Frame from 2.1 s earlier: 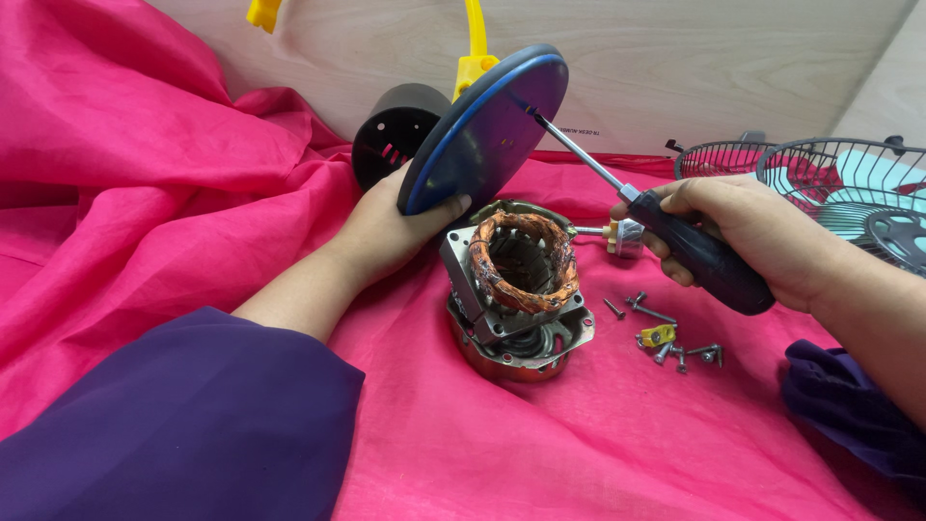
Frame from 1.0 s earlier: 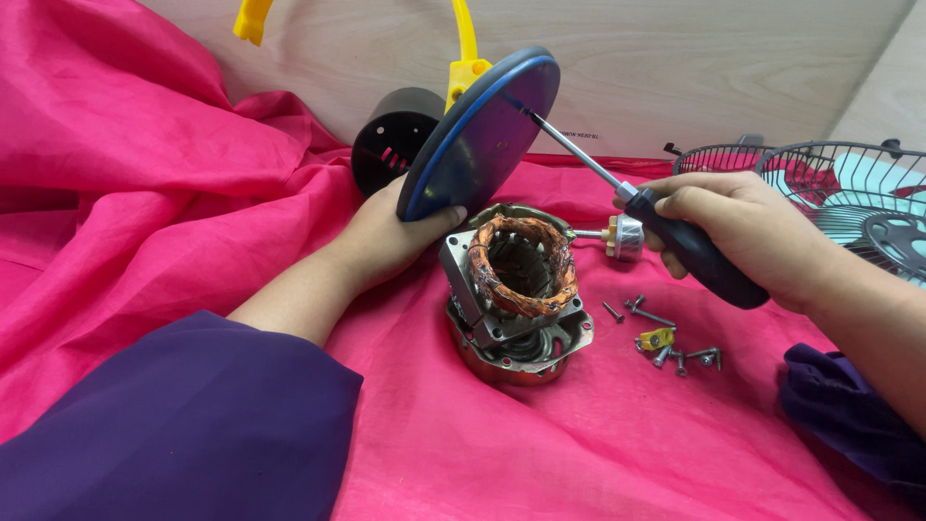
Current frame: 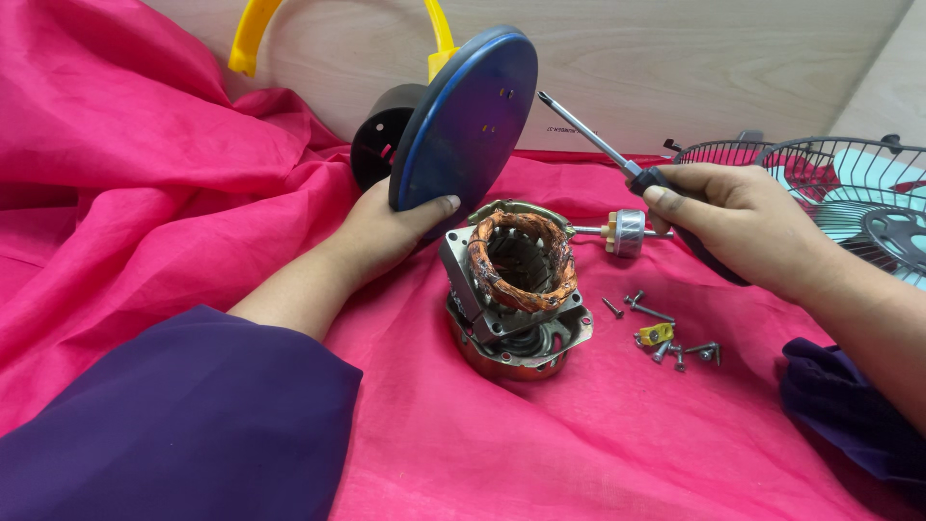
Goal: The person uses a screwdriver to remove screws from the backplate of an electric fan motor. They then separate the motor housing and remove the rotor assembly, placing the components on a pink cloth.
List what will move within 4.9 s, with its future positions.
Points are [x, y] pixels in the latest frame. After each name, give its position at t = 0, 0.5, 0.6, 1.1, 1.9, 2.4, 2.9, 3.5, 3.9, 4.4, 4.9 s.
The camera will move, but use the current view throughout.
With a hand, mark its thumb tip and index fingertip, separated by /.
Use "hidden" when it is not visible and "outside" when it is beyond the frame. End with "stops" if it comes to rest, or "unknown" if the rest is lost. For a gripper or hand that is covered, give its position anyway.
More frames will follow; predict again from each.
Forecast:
blue round fan base with yellow bracket: [466, 123] [473, 126] [472, 124] [473, 127] [477, 132] [487, 139] [479, 132] [482, 137] stops
black-handled screwdriver: [647, 182] [639, 186] [636, 186] [639, 185] [650, 179] [655, 202] [646, 187] [649, 191] [654, 188] [651, 194] [657, 208]
left hand: [453, 202]/[455, 189] [456, 207]/[457, 191] [455, 207]/[457, 192] [455, 211]/[454, 190] [455, 219]/[452, 191] [461, 225]/[463, 172] [457, 222]/[457, 186] [459, 225]/[460, 181] [459, 228]/[462, 173] [458, 228]/[462, 160] [460, 230]/[469, 167]
right hand: [656, 199]/[640, 187] [644, 204]/[631, 193] [644, 204]/[632, 194] [643, 210]/[644, 178] [659, 205]/[644, 164] [642, 208]/[646, 199] [645, 216]/[646, 163] [649, 193]/[631, 170] [649, 218]/[649, 165] [653, 190]/[632, 178] [636, 235]/[657, 201]

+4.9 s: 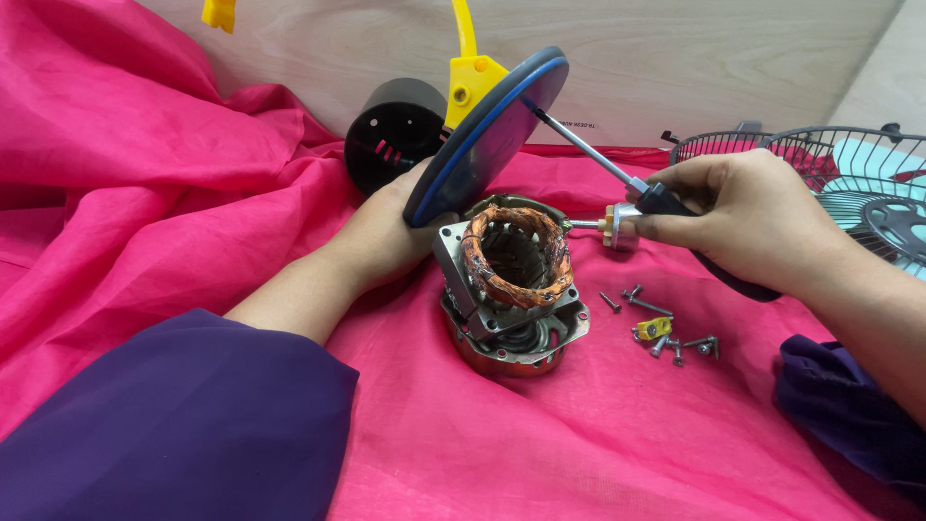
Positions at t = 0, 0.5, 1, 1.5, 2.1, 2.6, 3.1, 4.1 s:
black-handled screwdriver: [655, 201] [645, 187] [654, 196] [645, 191] [655, 220] [640, 216] [649, 201] [663, 183]
right hand: [635, 229]/[656, 195] [647, 191]/[632, 177] [631, 219]/[647, 177] [647, 205]/[633, 179] [627, 234]/[635, 234] [630, 229]/[622, 196] [631, 219]/[640, 207] [654, 207]/[664, 180]

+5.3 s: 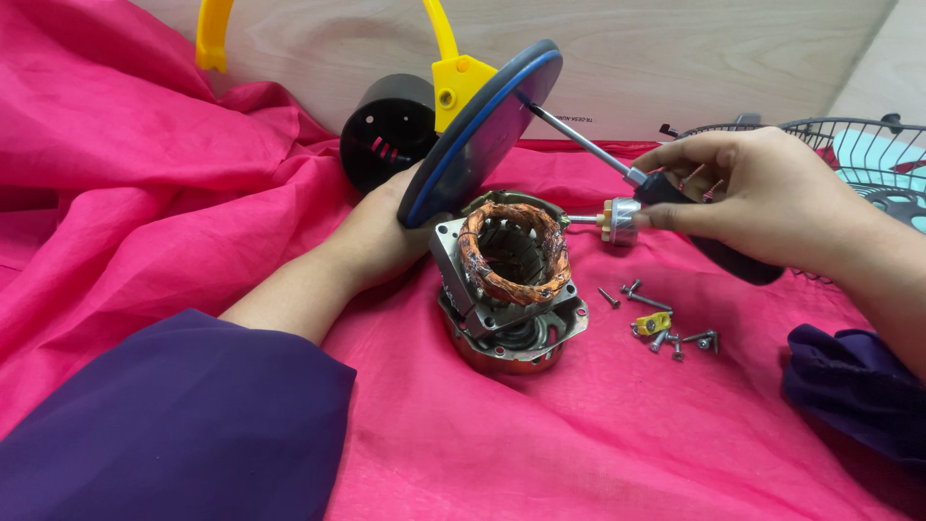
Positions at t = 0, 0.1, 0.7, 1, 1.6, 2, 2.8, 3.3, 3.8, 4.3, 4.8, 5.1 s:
right hand: [648, 214]/[652, 174] [647, 212]/[661, 171] [664, 207]/[647, 174] [658, 207]/[658, 158] [655, 212]/[650, 160] [659, 190]/[646, 169] [655, 213]/[649, 172] [662, 191]/[647, 175] [656, 212]/[651, 166] [666, 219]/[661, 174] [669, 189]/[654, 165] [657, 203]/[654, 154]

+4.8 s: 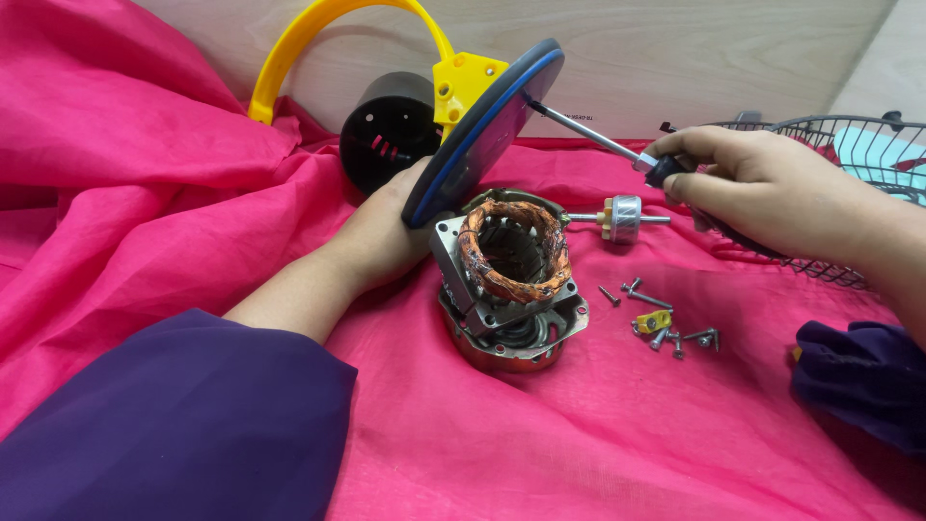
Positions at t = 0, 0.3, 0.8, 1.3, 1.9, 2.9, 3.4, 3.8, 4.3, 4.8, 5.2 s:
black-handled screwdriver: [660, 172] [662, 170] [653, 174] [658, 176] [654, 183] [638, 176] [647, 186] [648, 196] [631, 193] [641, 192] [648, 190]
right hand: [669, 188]/[654, 163] [658, 201]/[655, 152] [665, 203]/[650, 153] [655, 206]/[665, 172] [659, 219]/[670, 194] [651, 186]/[637, 172] [642, 202]/[637, 186] [639, 227]/[654, 194] [638, 225]/[626, 168] [645, 204]/[625, 180] [642, 220]/[645, 180]

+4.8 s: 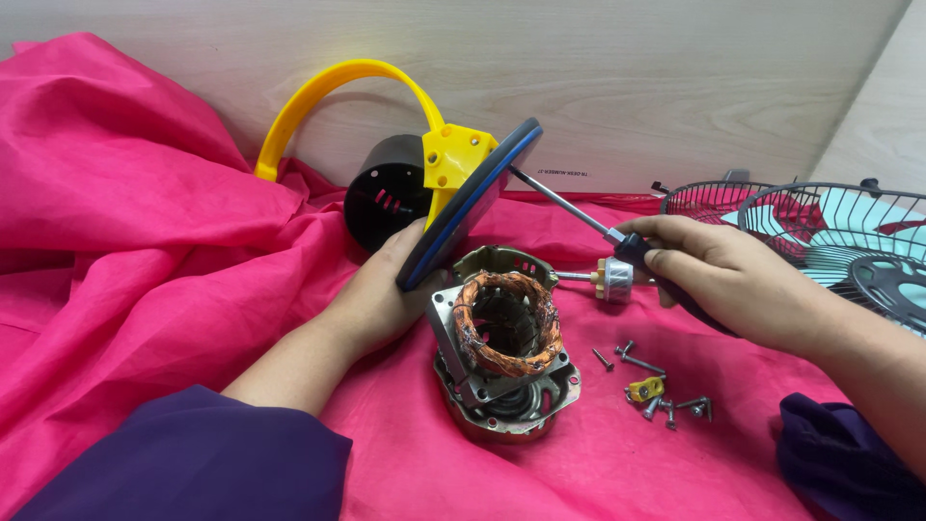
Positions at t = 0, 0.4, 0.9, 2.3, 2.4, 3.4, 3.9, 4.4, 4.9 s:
blue round fan base with yellow bracket: [469, 203] [470, 204] [469, 204] [472, 204] [473, 207] [484, 215] [481, 211] stops
black-handled screwdriver: [629, 247] [635, 247] [630, 251] [633, 252] [639, 253] [656, 269] [668, 283] [718, 320] [718, 330]
small dark screw: hidden hidden hidden hidden hidden hidden [524, 220] [563, 299] [567, 318]
right hand: [633, 260]/[615, 235] [631, 276]/[633, 236] [636, 276]/[630, 233] [636, 283]/[630, 215] [629, 280]/[633, 226] [656, 301]/[649, 260] [661, 314]/[651, 277] [738, 361]/[691, 319] [738, 366]/[674, 322]

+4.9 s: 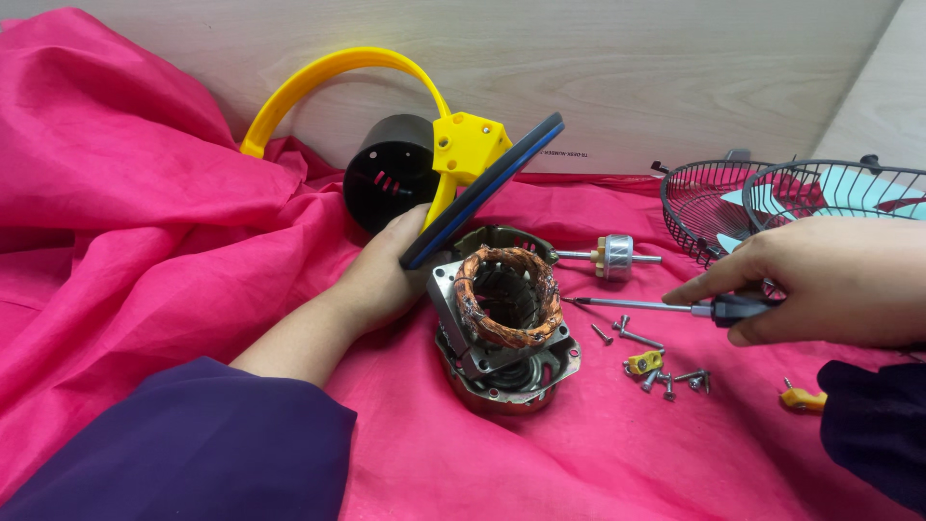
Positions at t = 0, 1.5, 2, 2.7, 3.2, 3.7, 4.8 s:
black-handled screwdriver: [719, 310] [717, 357] stops
motor stator with copper windings: [499, 304] [499, 304] [499, 304] [496, 301] [531, 281] [652, 211] [642, 182]
right hand: [737, 346]/[674, 304] [581, 309]/[581, 291] [646, 311]/[610, 306] [544, 277]/[527, 283] [582, 274]/[554, 293] [680, 216]/[654, 213] [635, 217]/[686, 174]

